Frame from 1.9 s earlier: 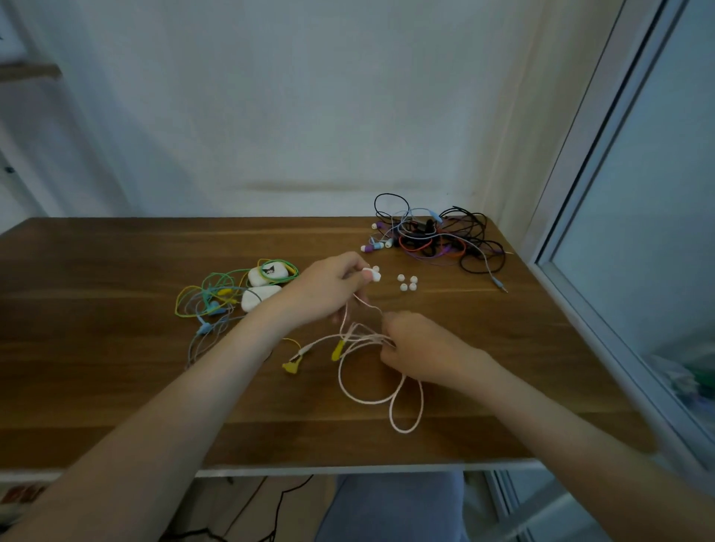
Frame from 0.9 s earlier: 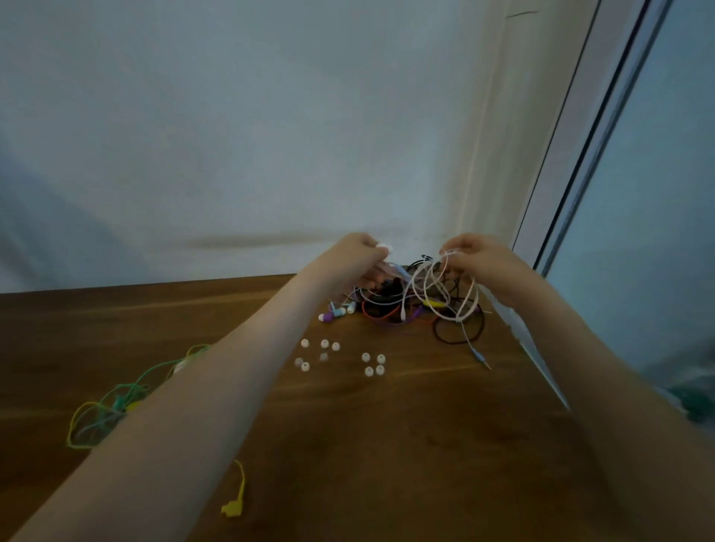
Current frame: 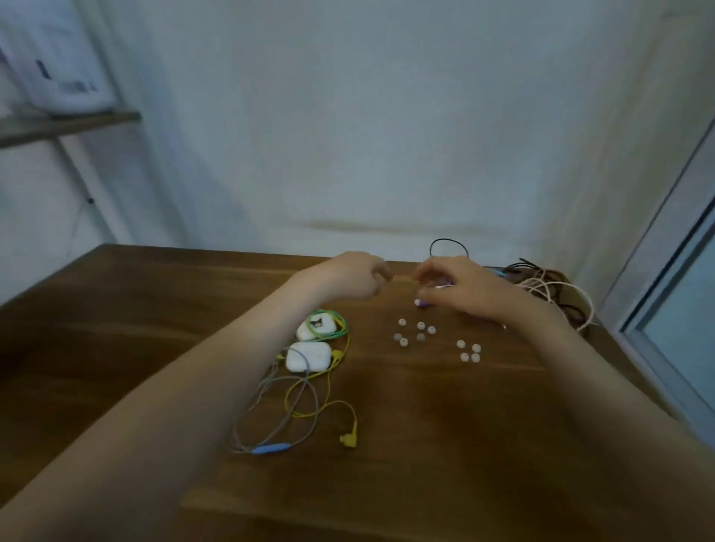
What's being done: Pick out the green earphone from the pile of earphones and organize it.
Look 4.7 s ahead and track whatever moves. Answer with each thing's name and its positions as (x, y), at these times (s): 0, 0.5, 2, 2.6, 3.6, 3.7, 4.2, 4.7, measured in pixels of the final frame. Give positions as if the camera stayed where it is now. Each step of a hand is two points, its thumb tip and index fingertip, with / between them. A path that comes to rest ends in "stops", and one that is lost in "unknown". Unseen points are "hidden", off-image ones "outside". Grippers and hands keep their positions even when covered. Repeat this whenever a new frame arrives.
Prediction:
light blue wired earphone: (271, 413) (271, 413) (196, 309) (120, 250) (95, 243) (93, 246) (139, 283) (150, 288)
left hand: (378, 282)/(392, 274) (245, 348)/(244, 333) (287, 290)/(290, 272) (165, 156)/(180, 191) (151, 180)/(163, 220) (140, 179)/(145, 216) (239, 285)/(201, 286) (243, 278)/(222, 283)
right hand: (416, 293)/(410, 278) (270, 355)/(275, 349) (271, 175)/(249, 206) (268, 331)/(272, 347) (253, 281)/(268, 297) (260, 292)/(270, 302) (249, 290)/(247, 294) (258, 270)/(256, 282)

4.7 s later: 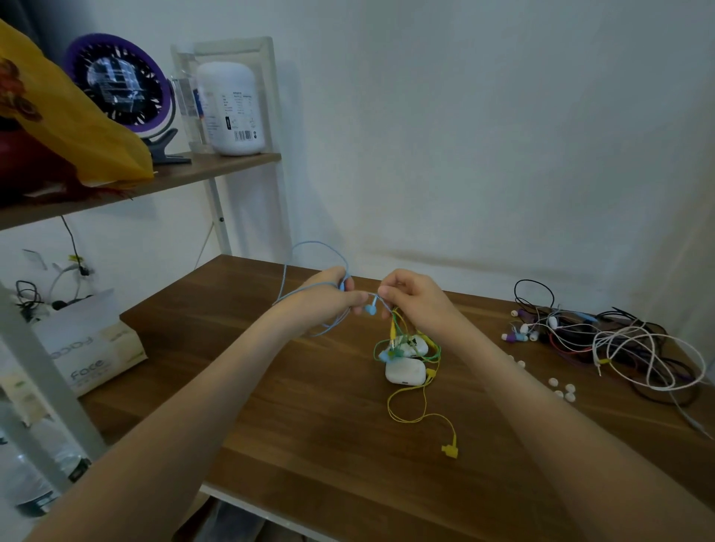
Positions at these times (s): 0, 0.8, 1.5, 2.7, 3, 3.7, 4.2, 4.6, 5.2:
light blue wired earphone: (332, 288) (326, 285) (340, 301) (329, 301) (337, 296) (348, 302) (353, 307) (366, 304) (358, 302)
left hand: (368, 292)/(352, 294) (359, 284)/(343, 288) (367, 314)/(354, 322) (356, 281)/(340, 296) (364, 286)/(366, 307) (379, 298)/(369, 312) (382, 300)/(376, 314) (394, 301)/(396, 308) (382, 304)/(388, 308)
right hand: (380, 287)/(379, 297) (381, 299)/(382, 308) (392, 283)/(414, 289) (404, 293)/(396, 288) (405, 290)/(400, 282) (384, 305)/(386, 281) (389, 309)/(390, 285) (406, 305)/(405, 298) (400, 308)/(391, 307)

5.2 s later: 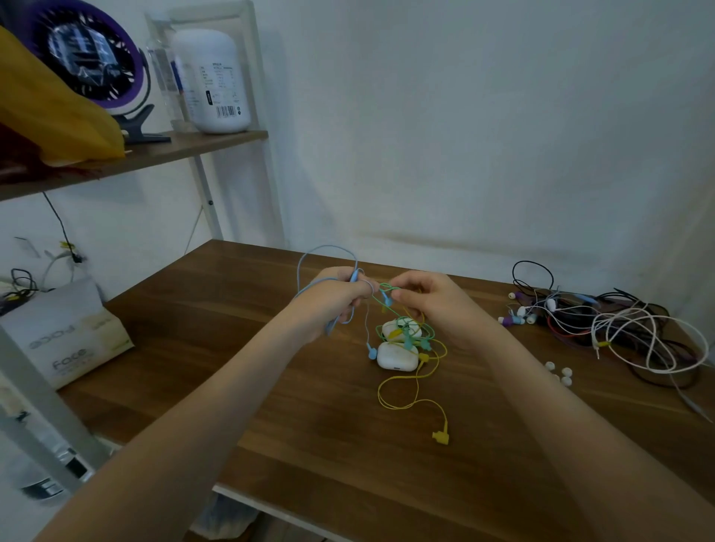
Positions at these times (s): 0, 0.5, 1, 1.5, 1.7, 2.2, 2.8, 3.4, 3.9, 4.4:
light blue wired earphone: (346, 286) (341, 284) (346, 281) (346, 283) (346, 283) (319, 285) (277, 279) (275, 285) (310, 278) (297, 284)
green wired earphone: (407, 331) (406, 336) (398, 336) (401, 320) (400, 322) (385, 323) (361, 299) (359, 305) (362, 323) (397, 314)
left hand: (372, 288)/(378, 292) (369, 286)/(366, 298) (369, 283)/(380, 291) (365, 289)/(372, 297) (363, 286)/(369, 295) (338, 262)/(329, 273) (287, 256)/(277, 257) (288, 253)/(287, 265) (336, 251)/(333, 275) (329, 282)/(336, 284)
right hand: (391, 292)/(382, 291) (388, 291)/(381, 292) (375, 298)/(368, 296) (395, 273)/(397, 271) (402, 276)/(415, 284) (432, 283)/(435, 285) (378, 294)/(373, 296) (394, 289)/(378, 293) (336, 315)/(330, 300) (389, 271)/(376, 274)

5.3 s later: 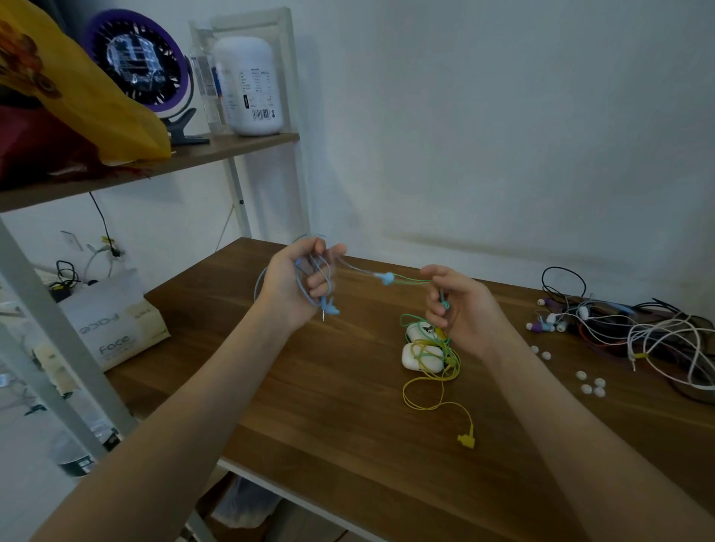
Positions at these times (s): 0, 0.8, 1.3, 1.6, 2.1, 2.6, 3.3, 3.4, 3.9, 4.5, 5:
light blue wired earphone: (313, 279) (347, 286) (329, 279) (314, 279) (413, 292) (518, 389) (504, 404) (500, 400) (505, 416) (493, 428) (506, 428)
green wired earphone: (430, 318) (432, 323) (414, 337) (413, 343) stops
left hand: (320, 242)/(320, 255) (377, 280)/(381, 300) (350, 260)/(350, 280) (335, 246)/(337, 263) (443, 266)/(446, 288) (563, 392)/(563, 409) (543, 396)/(545, 414) (542, 388)/(537, 404) (511, 397)/(478, 419) (564, 434)/(562, 417) (566, 406)/(560, 418)
right hand: (430, 281)/(418, 274) (423, 291)/(402, 280) (385, 299)/(367, 298) (389, 314)/(377, 309) (455, 336)/(455, 340) (573, 391)/(561, 395) (547, 415)/(538, 404) (549, 428)/(542, 420) (559, 428)/(550, 423) (562, 432)/(551, 410) (582, 394)/(570, 389)

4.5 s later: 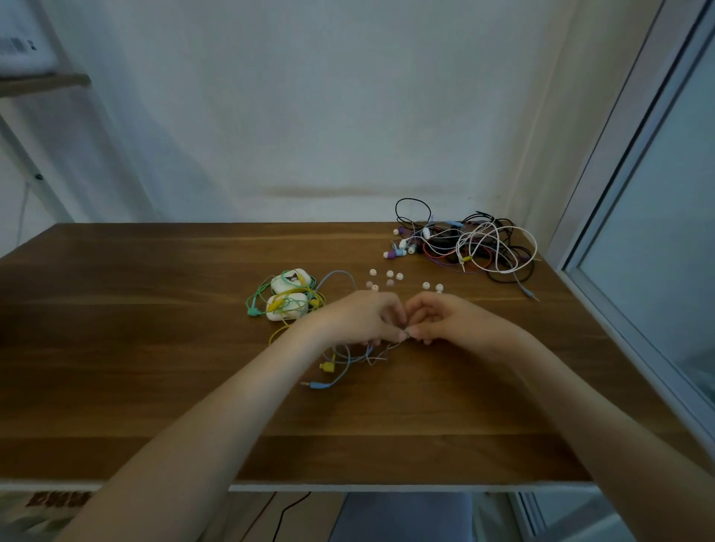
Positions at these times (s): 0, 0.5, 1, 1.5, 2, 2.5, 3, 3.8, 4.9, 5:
light blue wired earphone: (354, 350) (366, 346) stops
small white silicone ear tip: hidden hidden (438, 292) (404, 293) (404, 293) (404, 291) (400, 296) stops
left hand: (408, 335)/(407, 323) (408, 313)/(406, 324) (388, 291)/(396, 291) (391, 292)/(397, 290) (393, 293)/(405, 290) (392, 293)/(401, 293) (391, 296)/(398, 301) (390, 294)/(399, 291) stops
right hand: (407, 335)/(398, 320) (420, 299)/(412, 298) (438, 289)/(434, 287) (407, 295)/(401, 290) (407, 295)/(399, 293) (406, 292)/(394, 294) (402, 296)/(395, 301) (403, 291)/(398, 290) (397, 297)/(396, 299) (398, 296)/(397, 297)

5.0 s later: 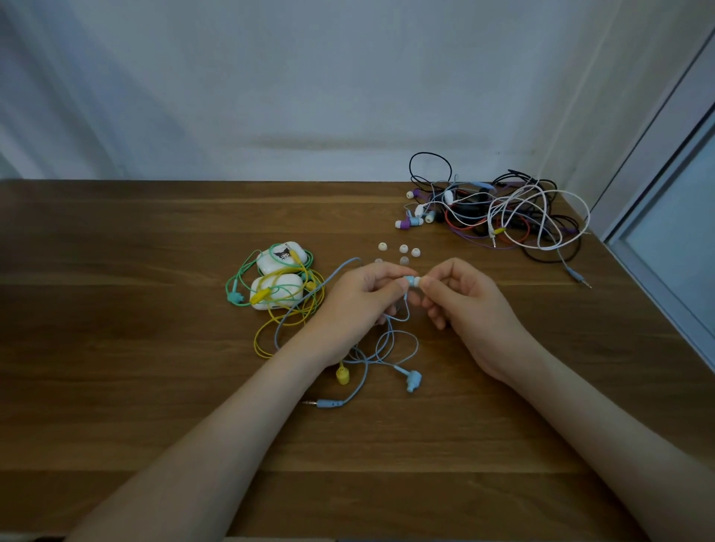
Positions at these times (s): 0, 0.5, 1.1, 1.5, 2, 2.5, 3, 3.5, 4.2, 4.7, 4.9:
small white silicone ear tip: (465, 266) (465, 266) (465, 266) (465, 266) (465, 266) (465, 267) (416, 283) (421, 283) stops
left hand: (405, 280)/(422, 275) (405, 270)/(409, 276) (396, 262)/(399, 288) (380, 277)/(406, 268) (409, 273)/(404, 298) (401, 272)/(417, 275) (401, 269)/(413, 269) (409, 274)/(416, 275) (413, 283)/(420, 290) (411, 281)/(417, 284) (413, 280)/(417, 284)
right hand: (418, 283)/(417, 284) (411, 358)/(408, 345) (387, 378)/(381, 353) (406, 314)/(401, 309) (438, 267)/(434, 257) (466, 264)/(462, 262) (419, 283)/(411, 278) (423, 289)/(416, 276) (423, 279)/(413, 285) stops

